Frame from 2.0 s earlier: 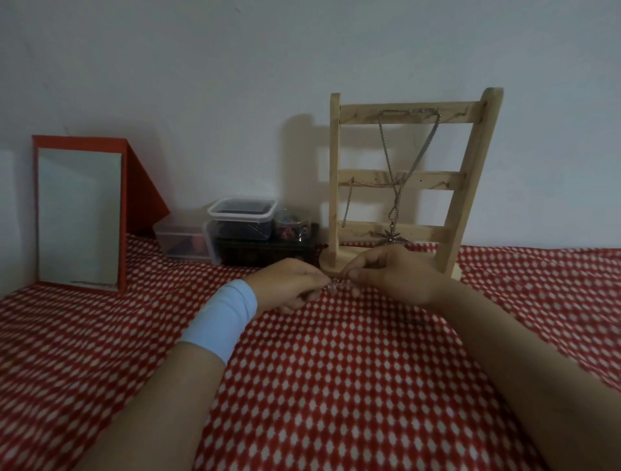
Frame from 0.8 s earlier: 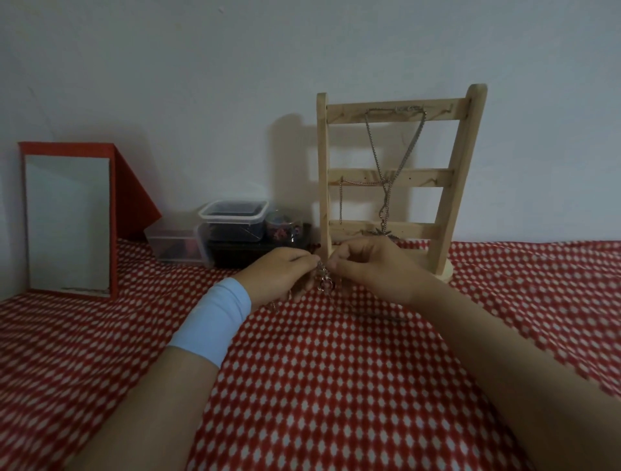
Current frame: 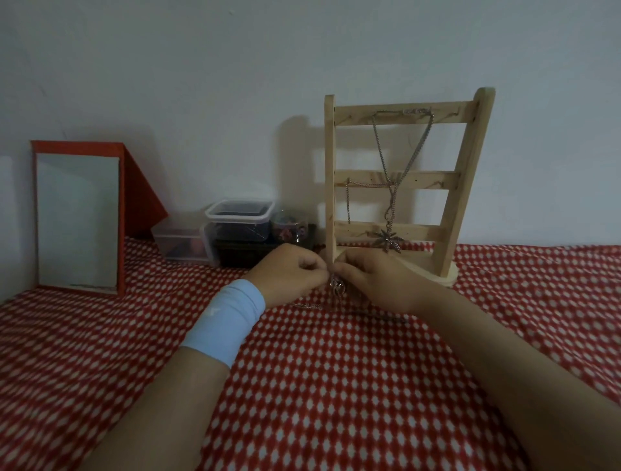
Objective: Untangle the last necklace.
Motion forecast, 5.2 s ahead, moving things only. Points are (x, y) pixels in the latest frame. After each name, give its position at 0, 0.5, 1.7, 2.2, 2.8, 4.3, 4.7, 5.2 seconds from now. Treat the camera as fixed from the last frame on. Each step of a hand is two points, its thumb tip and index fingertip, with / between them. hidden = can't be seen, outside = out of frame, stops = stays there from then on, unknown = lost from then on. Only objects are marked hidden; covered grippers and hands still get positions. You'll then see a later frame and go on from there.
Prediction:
silver chain necklace with ring pendant: (336, 286) (340, 289) (340, 295) (329, 273) (328, 310) (369, 264) (355, 237) (370, 252)
left hand: (330, 274)/(332, 282) (334, 273)/(331, 278) (337, 275)/(339, 286) (317, 246)/(325, 250) (321, 285)/(322, 294) (363, 212)/(371, 215) (345, 233)/(352, 227) (373, 230)/(382, 224)
right hand: (334, 262)/(339, 280) (332, 260)/(337, 278) (341, 277)/(339, 281) (345, 260)/(341, 277) (361, 314)/(359, 335) (364, 253)/(350, 249) (368, 229)/(372, 251) (380, 207)/(363, 206)

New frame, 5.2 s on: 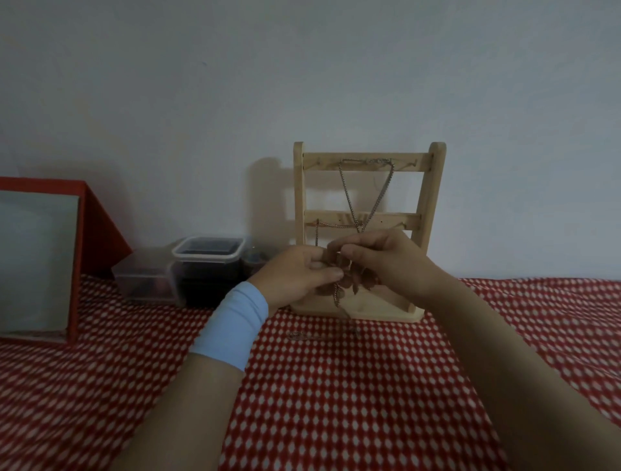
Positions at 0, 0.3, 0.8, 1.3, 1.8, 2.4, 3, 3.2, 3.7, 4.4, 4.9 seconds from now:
silver chain necklace with ring pendant: (339, 293) (331, 282) (331, 276) (334, 281) (334, 284) (338, 295) (334, 289) (337, 287) (337, 294) (338, 306) (335, 301)
left hand: (341, 272)/(351, 266) (336, 265)/(344, 262) (326, 255)/(334, 256) (327, 256)/(335, 260) (331, 260)/(330, 251) (344, 269)/(337, 263) (334, 265)/(336, 269) (334, 269)/(333, 267) (329, 274)/(333, 274) (335, 286)/(342, 283) (340, 285)/(343, 284)
right hand: (347, 249)/(332, 249) (355, 250)/(344, 254) (344, 258)/(335, 259) (339, 255)/(337, 266) (338, 265)/(336, 275) (337, 257)/(332, 273) (338, 272)/(336, 263) (339, 268)/(336, 262) (336, 281)/(335, 289) (338, 289)/(342, 296) (340, 278)/(341, 286)

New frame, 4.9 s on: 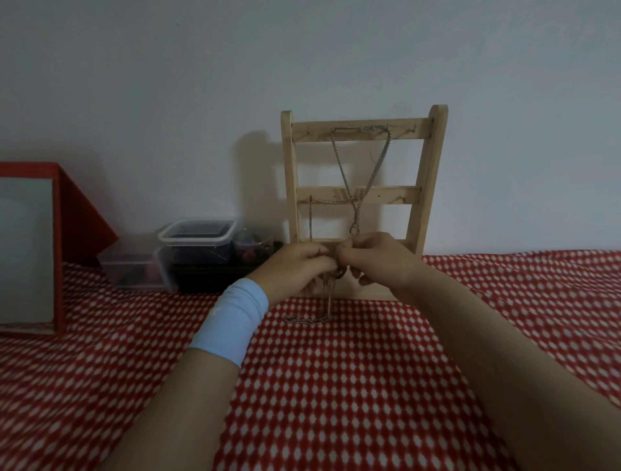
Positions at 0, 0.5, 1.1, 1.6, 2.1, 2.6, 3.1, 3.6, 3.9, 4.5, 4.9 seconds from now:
silver chain necklace with ring pendant: (331, 282) (327, 285) (331, 288) (332, 278) (333, 283) (336, 283) (324, 295) (336, 294) (322, 285) (340, 286) (337, 288)
left hand: (336, 264)/(340, 263) (329, 269)/(328, 270) (329, 270)/(320, 278) (328, 260)/(329, 268) (330, 268)/(334, 268) (333, 270)/(333, 273) (326, 272)/(326, 281) (337, 276)/(339, 287) (327, 252)/(333, 262) (333, 267)/(337, 283) (332, 259)/(342, 265)
right hand: (336, 257)/(337, 265) (326, 255)/(329, 271) (329, 268)/(336, 275) (328, 247)/(328, 264) (331, 251)/(332, 265) (331, 250)/(321, 269) (328, 274)/(332, 290) (336, 270)/(341, 277) (348, 276)/(345, 276) (338, 256)/(340, 274) (334, 257)/(343, 274)

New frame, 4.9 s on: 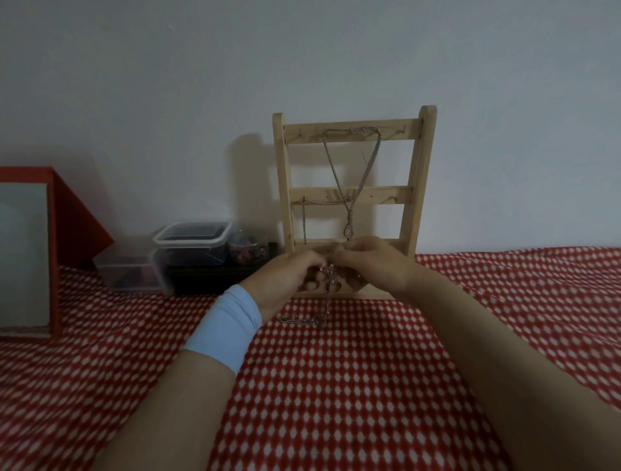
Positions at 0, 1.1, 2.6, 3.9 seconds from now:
silver chain necklace with ring pendant: (331, 287) (317, 281) (266, 302) (255, 367)
left hand: (326, 259)/(336, 264) (312, 259)/(321, 269) (259, 276)/(259, 277) (223, 348)/(234, 356)
right hand: (327, 257)/(337, 273) (336, 244)/(329, 258) (271, 290)/(272, 303) (293, 391)/(301, 398)

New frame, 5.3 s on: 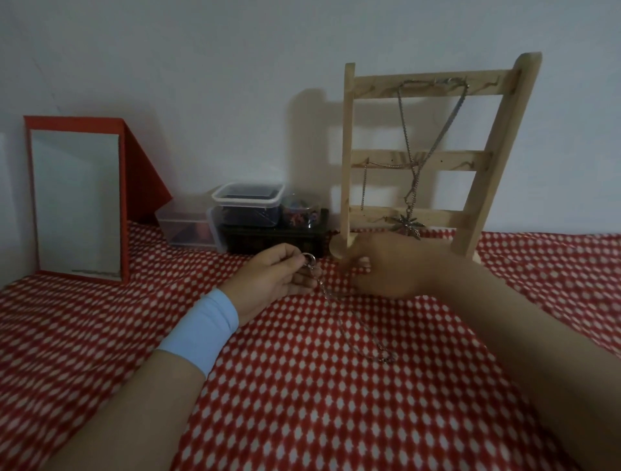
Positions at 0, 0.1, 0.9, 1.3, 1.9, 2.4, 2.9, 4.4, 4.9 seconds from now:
silver chain necklace with ring pendant: (326, 294) (325, 293) (316, 272) (313, 281) (327, 291) (314, 301) (310, 274) (343, 284) (345, 256)
left hand: (303, 258)/(310, 264) (301, 256)/(309, 261) (292, 241)/(299, 248) (295, 247)/(300, 250) (327, 274)/(331, 269) (319, 270)/(325, 282) (281, 232)/(281, 234) (326, 262)/(327, 269) (326, 255)/(332, 262)
right hand: (352, 279)/(340, 276) (332, 292)/(322, 288) (327, 272)/(323, 267) (327, 274)/(323, 269) (332, 269)/(329, 267) (334, 284)/(333, 283) (351, 290)/(353, 286) (342, 269)/(339, 271) (347, 236)/(337, 249)

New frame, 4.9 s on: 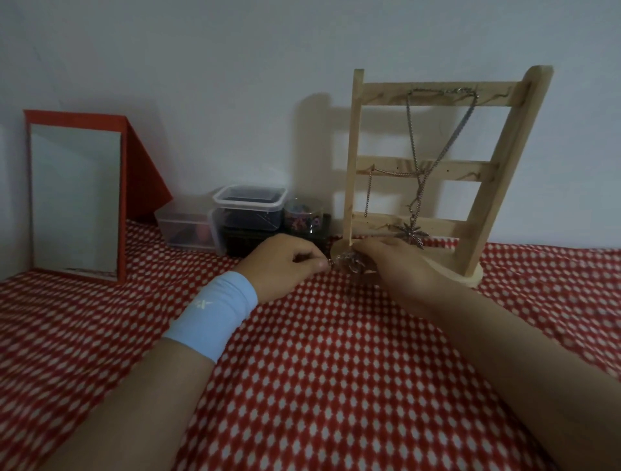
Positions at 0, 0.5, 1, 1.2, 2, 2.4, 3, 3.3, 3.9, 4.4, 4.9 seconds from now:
silver chain necklace with ring pendant: (347, 263) (355, 280) (343, 288) (341, 286) (334, 258) (331, 269) (363, 282) (347, 274) (355, 286) (351, 284) (342, 294)
left hand: (329, 262)/(334, 269) (320, 250)/(319, 273) (317, 270)/(313, 286) (321, 268)/(322, 283) (303, 244)/(288, 262) (302, 255)/(277, 273) (359, 288)/(358, 284) (343, 259)/(342, 270) (342, 248)/(342, 265) (343, 250)/(345, 273) (337, 248)/(348, 254)
right hand: (350, 243)/(339, 256) (363, 265)/(365, 283) (367, 265)/(357, 254) (332, 285)/(340, 274) (372, 242)/(360, 260) (367, 260)/(371, 283) (368, 264)/(369, 288) (364, 267)/(380, 293) (346, 266)/(344, 272) (347, 262)/(343, 270) (343, 262)/(344, 255)

